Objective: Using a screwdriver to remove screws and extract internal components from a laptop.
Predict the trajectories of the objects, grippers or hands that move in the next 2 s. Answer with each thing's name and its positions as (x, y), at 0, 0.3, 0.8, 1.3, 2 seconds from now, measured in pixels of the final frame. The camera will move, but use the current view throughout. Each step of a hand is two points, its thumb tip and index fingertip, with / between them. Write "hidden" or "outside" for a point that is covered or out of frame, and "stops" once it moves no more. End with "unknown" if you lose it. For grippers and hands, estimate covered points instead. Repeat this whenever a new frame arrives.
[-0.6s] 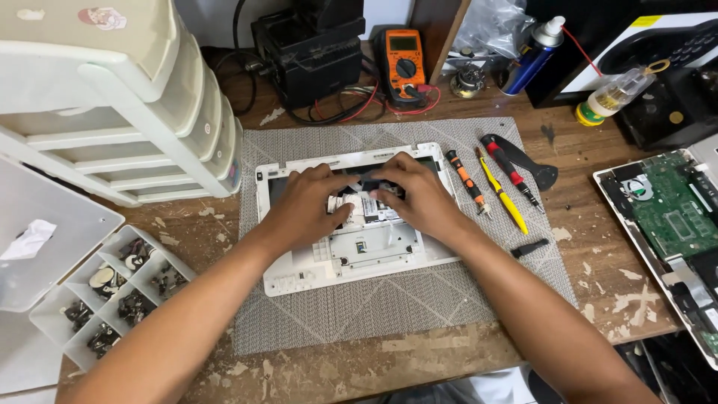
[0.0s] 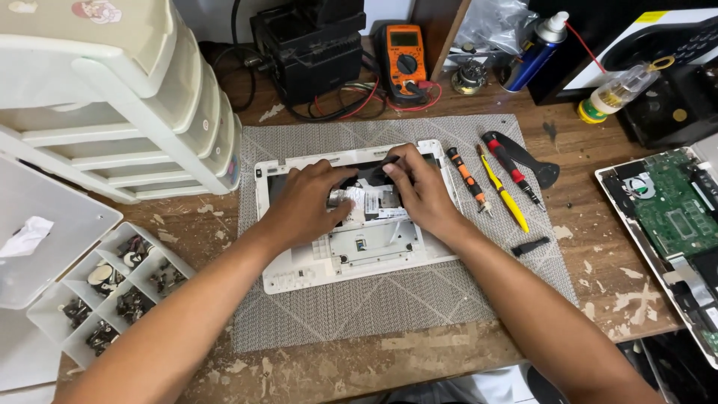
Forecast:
left hand: (345, 203)/(355, 175) (348, 204)/(362, 184) (350, 201)/(362, 192) (363, 210)/(365, 194) (369, 206)/(362, 199)
right hand: (389, 166)/(383, 164) (386, 173)/(379, 166) (390, 172)/(384, 159) (386, 200)/(388, 168) (393, 210)/(375, 198)

